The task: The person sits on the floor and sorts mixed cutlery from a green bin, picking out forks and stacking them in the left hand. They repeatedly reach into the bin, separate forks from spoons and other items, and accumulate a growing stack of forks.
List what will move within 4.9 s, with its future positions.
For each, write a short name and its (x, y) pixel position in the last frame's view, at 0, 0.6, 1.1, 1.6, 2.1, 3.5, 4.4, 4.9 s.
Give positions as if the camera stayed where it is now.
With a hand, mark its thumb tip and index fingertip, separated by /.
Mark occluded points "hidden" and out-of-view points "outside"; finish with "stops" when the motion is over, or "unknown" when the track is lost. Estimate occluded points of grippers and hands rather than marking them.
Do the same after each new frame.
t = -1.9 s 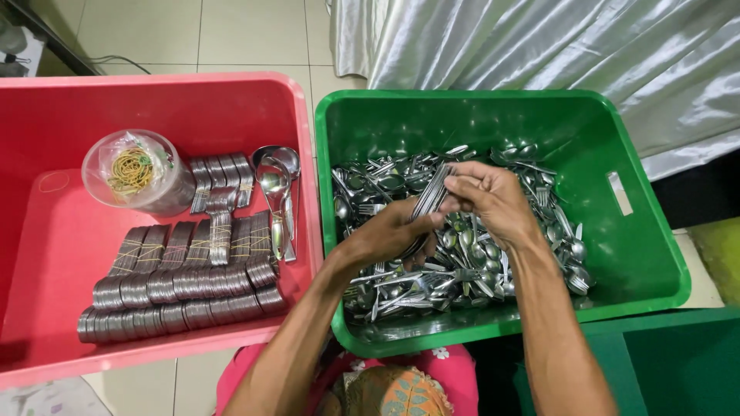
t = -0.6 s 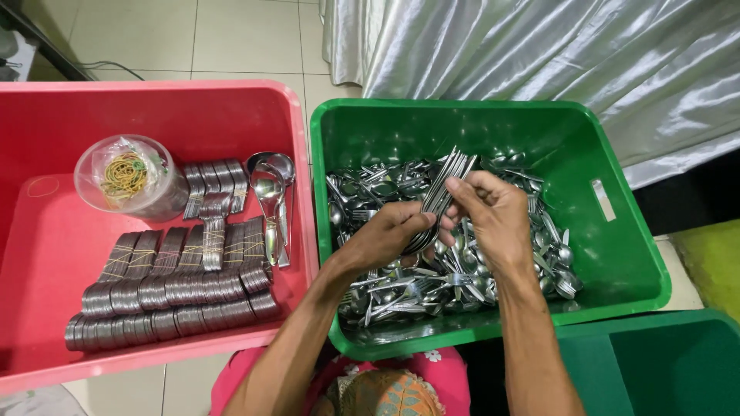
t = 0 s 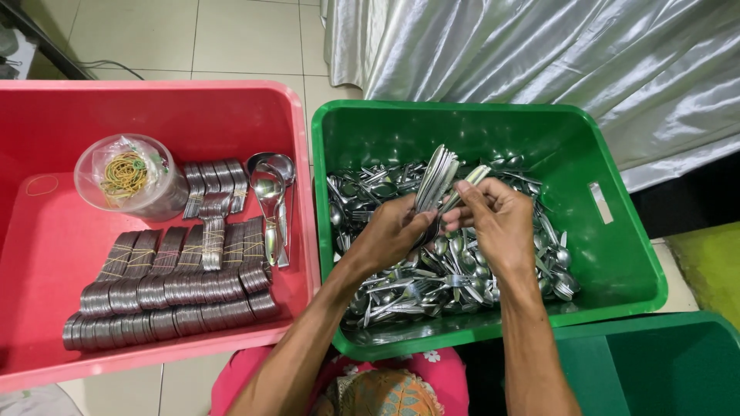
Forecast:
stack of steel spoons: (430, 192) (416, 193) (433, 212) (441, 237) (369, 185) (418, 198) (384, 190) (392, 184)
steel spoon: (458, 194) (485, 203) hidden hidden hidden hidden hidden hidden
left hand: (431, 216)/(437, 221) (410, 217)/(411, 209) (436, 222)/(440, 239) (454, 242)/(450, 269) (383, 184)/(401, 185) (425, 211)/(435, 226) (397, 195)/(411, 193) (404, 189)/(416, 181)
right hand: (462, 185)/(459, 200) (510, 184)/(503, 183) (454, 193)/(446, 200) (485, 138)/(485, 191) (449, 232)/(453, 239) (458, 186)/(448, 191) (466, 227)/(468, 229) (423, 222)/(413, 215)

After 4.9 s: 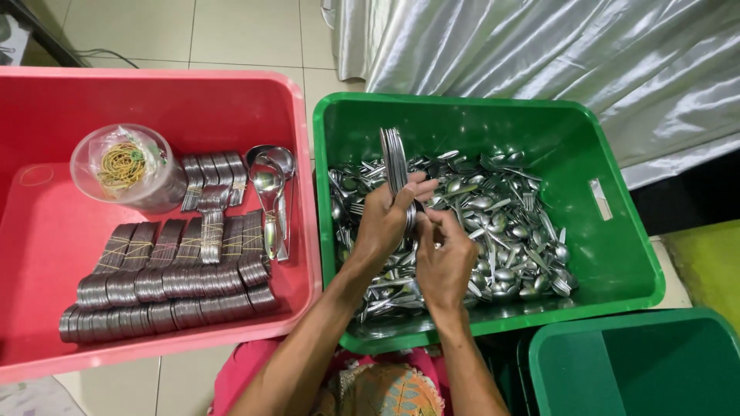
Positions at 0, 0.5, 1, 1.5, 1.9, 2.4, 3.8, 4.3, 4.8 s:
stack of steel spoons: (398, 179) (445, 210) (396, 192) (389, 183) (388, 184) (383, 184) (378, 182) stops
left hand: (410, 184)/(421, 176) (452, 223)/(458, 239) (413, 196)/(425, 199) (401, 187)/(412, 188) (402, 189)/(413, 186) (395, 192)/(411, 197) (393, 180)/(403, 180) (390, 182)/(399, 181) (390, 185)/(399, 185)
right hand: (429, 218)/(419, 210) (494, 124)/(463, 157) (447, 215)/(451, 217) (445, 197)/(437, 204) (417, 211)/(408, 210) (434, 223)/(432, 237) (395, 233)/(397, 233) (396, 214)/(407, 217) (441, 227)/(446, 232)

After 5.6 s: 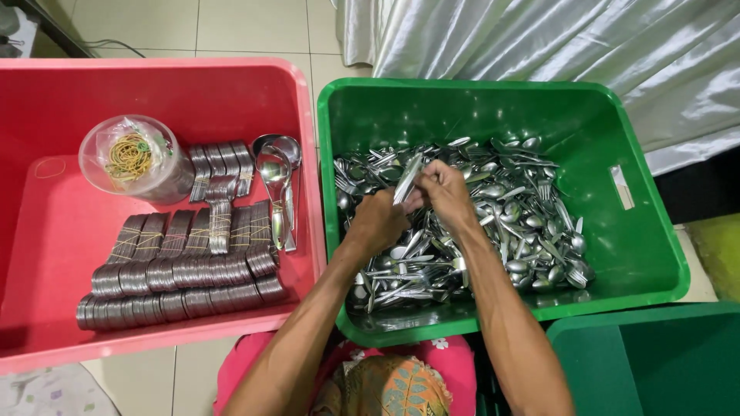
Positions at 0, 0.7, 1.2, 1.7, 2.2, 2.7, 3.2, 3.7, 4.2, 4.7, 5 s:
stack of steel spoons: (404, 191) (427, 201) (423, 196) (401, 176) (394, 169) (401, 167) (424, 180) (397, 171) (396, 174) (406, 174) (405, 174)
steel spoon: hidden hidden hidden hidden (461, 173) (433, 187) hidden hidden hidden hidden hidden
left hand: (407, 211)/(401, 211) (429, 222)/(434, 239) (431, 204)/(439, 225) (410, 183)/(427, 194) (410, 184)/(417, 188) (409, 183)/(406, 204) (436, 197)/(433, 223) (416, 187)/(419, 203) (408, 188)/(414, 198) (408, 196)/(404, 206) (419, 186)/(422, 212)
right hand: (415, 172)/(419, 180) (471, 140)/(437, 156) (466, 154)/(455, 150) (444, 204)/(442, 200) (453, 198)/(451, 194) (462, 148)/(463, 147) (437, 117)/(419, 133) (420, 229)/(421, 223) (415, 240)/(408, 238) (443, 165)/(444, 167) (435, 133)/(419, 141)

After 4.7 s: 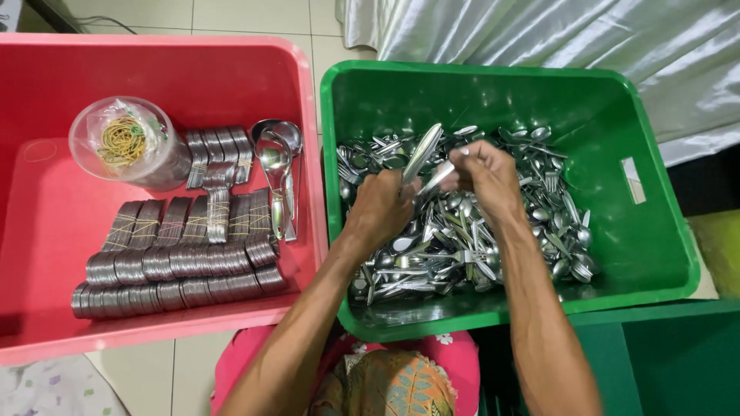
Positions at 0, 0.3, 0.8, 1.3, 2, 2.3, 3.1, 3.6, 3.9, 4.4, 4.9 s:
stack of steel spoons: (414, 165) (414, 165) (440, 183) (421, 157) (391, 142) (390, 143) (374, 145) (372, 143) (375, 139) (383, 150) (412, 164)
steel spoon: hidden hidden hidden hidden hidden hidden hidden hidden (453, 165) (433, 163) hidden
left hand: (416, 189)/(411, 198) (428, 179)/(431, 206) (454, 200)/(453, 222) (432, 175)/(443, 199) (400, 144)/(417, 165) (394, 149)/(415, 156) (389, 150)/(403, 157) (390, 149)/(398, 153) (393, 150)/(401, 153) (398, 158)/(406, 155) (429, 174)/(430, 193)
right hand: (452, 156)/(453, 158) (446, 123)/(429, 131) (471, 74)/(478, 127) (427, 123)/(425, 133) (401, 200)/(402, 174) (418, 224)/(419, 204) (419, 263)/(429, 252) (437, 211)/(444, 212) (447, 182)/(459, 176) (455, 197)/(452, 186) (457, 173)/(441, 174)

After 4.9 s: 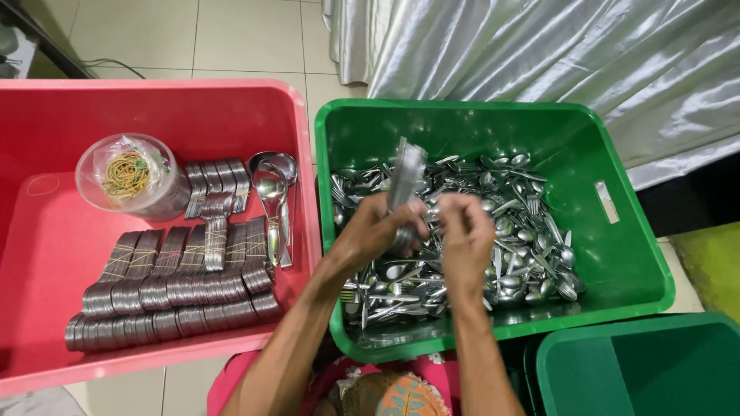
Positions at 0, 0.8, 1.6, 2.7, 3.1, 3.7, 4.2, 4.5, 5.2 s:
stack of steel spoons: (404, 193) (438, 235) (436, 247) (441, 237) (458, 279) (389, 199) (373, 193) (372, 190) (386, 189)
steel spoon: hidden hidden hidden hidden hidden hidden hidden (475, 223) (423, 180)
left hand: (420, 203)/(421, 220) (447, 257)/(444, 272) (447, 239)/(447, 274) (450, 265)/(450, 272) (473, 297)/(471, 319) (405, 210)/(422, 225) (392, 202)/(410, 212) (391, 197)/(408, 206) (410, 193)/(422, 188)
right hand: (445, 201)/(431, 203) (448, 198)/(447, 180) (458, 196)/(453, 191) (483, 203)/(474, 200) (540, 185)/(515, 240) (499, 191)/(490, 189) (457, 232)/(468, 226) (479, 226)/(485, 233) (445, 213)/(441, 203)

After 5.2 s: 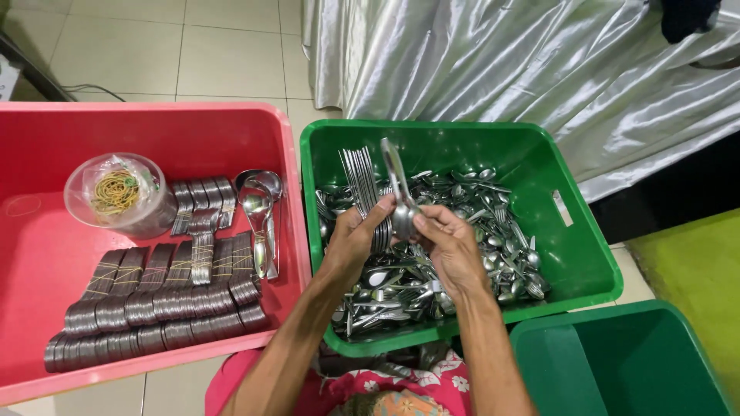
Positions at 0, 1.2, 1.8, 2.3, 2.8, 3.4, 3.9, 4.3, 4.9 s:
stack of steel spoons: (365, 196) (365, 201) (403, 263) (352, 209) (338, 206) (342, 206) (341, 202) (366, 206) (409, 242)
left hand: (386, 198)/(397, 196) (380, 199)/(393, 195) (410, 272)/(408, 298) (362, 204)/(374, 220) (358, 206)/(370, 216) (361, 213)/(372, 223) (358, 212)/(371, 222) (388, 217)/(390, 228) (418, 253)/(416, 281)
right hand: (417, 216)/(414, 208) (387, 220)/(386, 219) (441, 186)/(441, 226) (367, 231)/(379, 203) (451, 201)/(447, 203) (440, 236)/(444, 229) (458, 228)/(454, 229) (429, 207)/(427, 208) (456, 164)/(419, 183)

